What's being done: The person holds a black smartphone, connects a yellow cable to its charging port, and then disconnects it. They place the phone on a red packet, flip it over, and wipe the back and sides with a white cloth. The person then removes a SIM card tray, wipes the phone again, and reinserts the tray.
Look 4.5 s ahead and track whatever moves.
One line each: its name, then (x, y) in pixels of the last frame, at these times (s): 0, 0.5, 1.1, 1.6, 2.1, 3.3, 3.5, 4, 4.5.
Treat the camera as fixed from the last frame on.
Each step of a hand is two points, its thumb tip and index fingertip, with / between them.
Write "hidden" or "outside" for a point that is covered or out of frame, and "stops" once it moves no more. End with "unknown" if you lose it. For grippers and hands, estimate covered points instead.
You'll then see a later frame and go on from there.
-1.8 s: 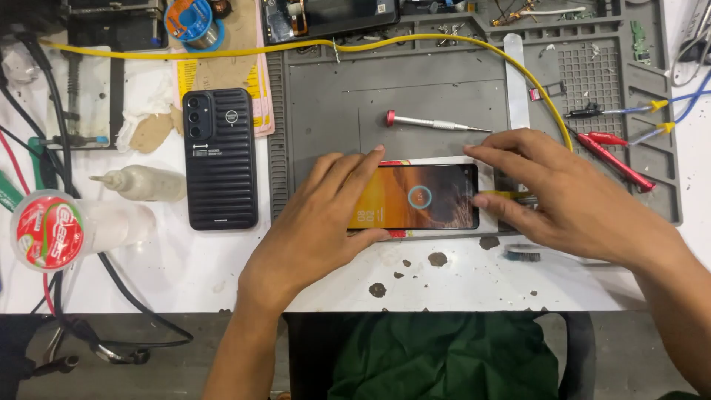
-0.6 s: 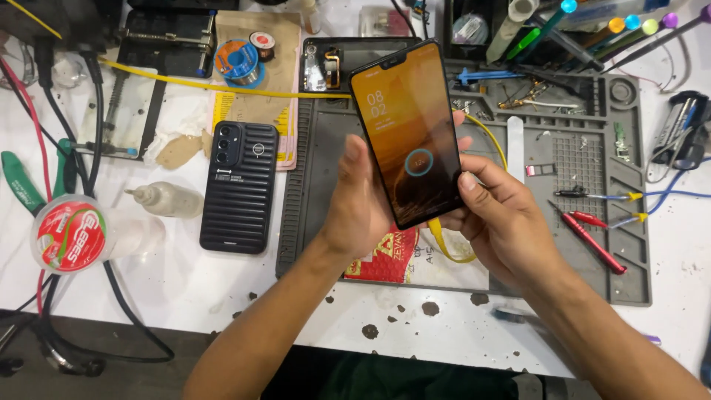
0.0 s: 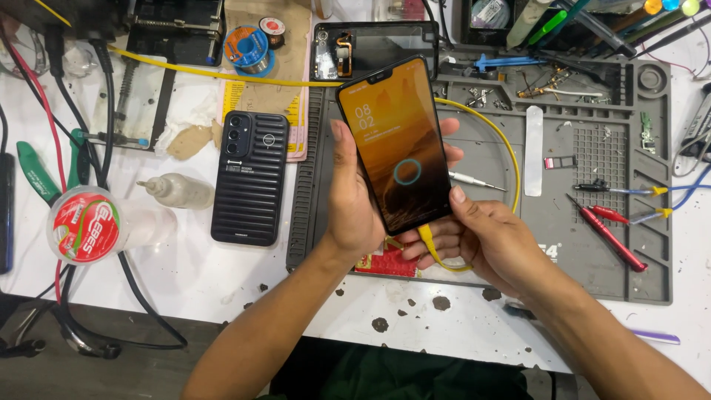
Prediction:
black smartphone: (397, 146) (390, 146) (386, 148) (410, 166) (394, 154) (379, 144) stops
left hand: (333, 125)/(433, 116) (325, 126)/(426, 118) (316, 126)/(429, 125) (342, 129)/(450, 127) (324, 126)/(446, 137) (339, 134)/(429, 109) (355, 143)/(435, 122) (378, 171)/(433, 116) (405, 172)/(432, 119)
right hand: (452, 191)/(409, 232) (449, 192)/(403, 229) (437, 222)/(453, 150) (473, 213)/(493, 139) (479, 196)/(489, 151) (417, 242)/(406, 234) stops

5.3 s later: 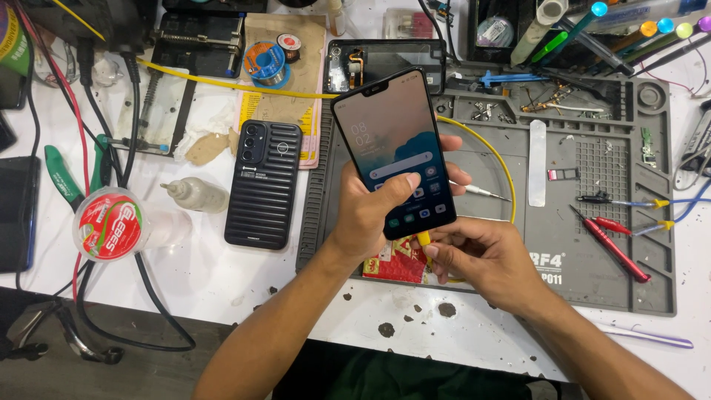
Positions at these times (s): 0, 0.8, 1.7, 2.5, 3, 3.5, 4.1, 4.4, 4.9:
black smartphone: (394, 153) (395, 153) (418, 167) (430, 146) (407, 142) stops
yellow charging cable: (472, 132) (473, 132) (478, 131) (494, 130) (478, 131) stops
left hand: (419, 175)/(440, 141) (362, 146)/(439, 138) (387, 191)/(448, 134) (434, 183)/(424, 130) (382, 155)/(386, 116) (365, 135)/(385, 107) stops
right hand: (429, 250)/(421, 247) (437, 249)/(440, 199) (416, 254)/(471, 197) (437, 228)/(512, 171) (444, 233)/(436, 201) (451, 227)/(435, 196) (434, 246)/(438, 189) stops

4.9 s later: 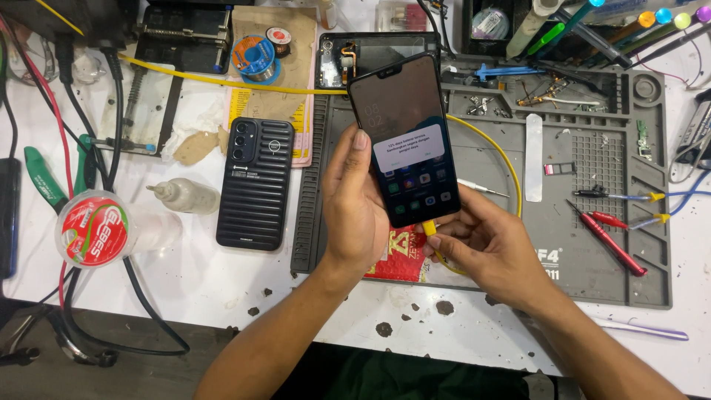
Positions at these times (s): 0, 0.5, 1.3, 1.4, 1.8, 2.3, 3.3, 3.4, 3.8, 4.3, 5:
black smartphone: (405, 140) (404, 140) (407, 142) (407, 142) (405, 150) (412, 217) (406, 209) stops
left hand: (359, 133)/(379, 107) (358, 133)/(378, 108) (360, 134)/(382, 108) (362, 134)/(384, 113) (315, 105)/(367, 102) (375, 151)/(405, 164) (348, 122)/(401, 157) stops
right hand: (434, 242)/(432, 183) (429, 243)/(430, 185) (429, 243)/(432, 184) (429, 243)/(431, 186) (466, 233)/(461, 178) (501, 241)/(499, 210) (482, 237)/(485, 212) (482, 237)/(485, 213) (486, 237)/(488, 215) (484, 238)/(482, 216) (482, 239)/(481, 216)

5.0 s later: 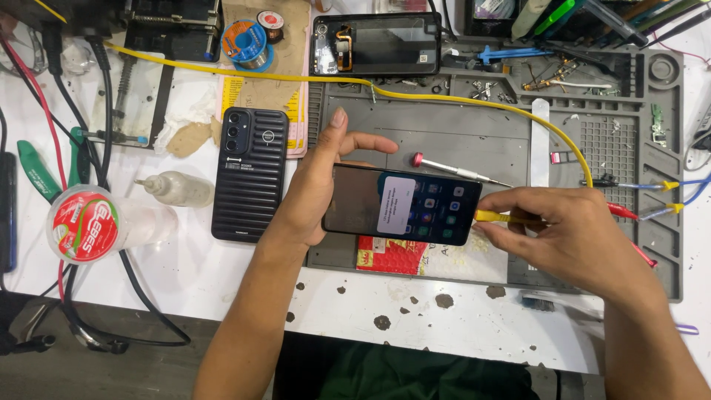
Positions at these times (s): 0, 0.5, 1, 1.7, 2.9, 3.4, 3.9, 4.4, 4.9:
black smartphone: (402, 206) (402, 206) (402, 206) (402, 206) (424, 210) (437, 239) (425, 235) stops
left hand: (338, 113)/(394, 150) (336, 111)/(393, 150) (337, 112)/(395, 149) (338, 111)/(396, 150) (409, 178)/(419, 166) (428, 275)/(437, 232) (396, 272)/(403, 208) (397, 267)/(405, 200) (393, 269)/(392, 206)
right hand: (482, 233)/(482, 209) (485, 232)/(481, 209) (488, 234)/(481, 211) (487, 230)/(480, 210) (500, 222)/(487, 203) (511, 247)/(500, 236) (494, 261)/(489, 223) (503, 254)/(500, 226) (510, 250)/(510, 235)

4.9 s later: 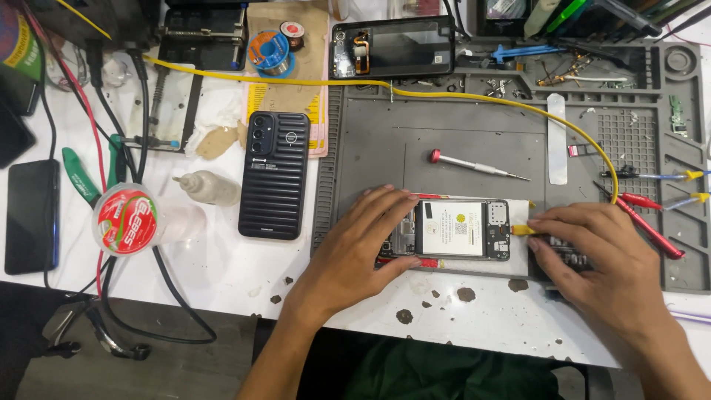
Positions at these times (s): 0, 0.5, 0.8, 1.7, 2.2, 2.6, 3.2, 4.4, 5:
left hand: (417, 260)/(414, 199) (420, 266)/(422, 201) (419, 265)/(416, 199) (425, 268)/(418, 200) stops
right hand: (533, 240)/(533, 225) (494, 275)/(504, 199) (539, 247)/(544, 225) (536, 256)/(534, 244) (536, 260)/(534, 245) (537, 258)/(537, 245) (533, 261)/(536, 244) (508, 276)/(529, 245) (509, 272)/(526, 242)

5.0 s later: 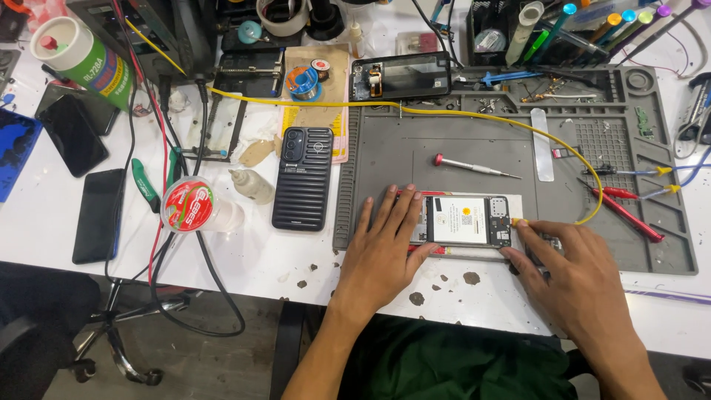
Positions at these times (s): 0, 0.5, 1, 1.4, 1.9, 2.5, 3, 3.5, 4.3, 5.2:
black phone back cover: (400, 78) (400, 78) (400, 78) (400, 78) (400, 78) (403, 77) (402, 64) (457, 190) (458, 213) (457, 216)
left hand: (436, 248)/(419, 197) (435, 249)/(417, 194) (440, 253)/(416, 191) (413, 221)/(412, 202) (325, 167)/(299, 141) (356, 73)/(367, 44) (356, 53)/(371, 47) (380, 188)/(400, 183) (421, 264)/(409, 246) (417, 263)/(415, 244)
right hand: (507, 251)/(518, 222) (508, 253)/(521, 225) (529, 253)/(536, 239) (630, 258)/(638, 255) (605, 207)/(602, 206) (543, 223)/(544, 226) (557, 218)/(555, 222) (489, 205)/(499, 134) (484, 250)/(466, 208) (481, 250)/(465, 209)

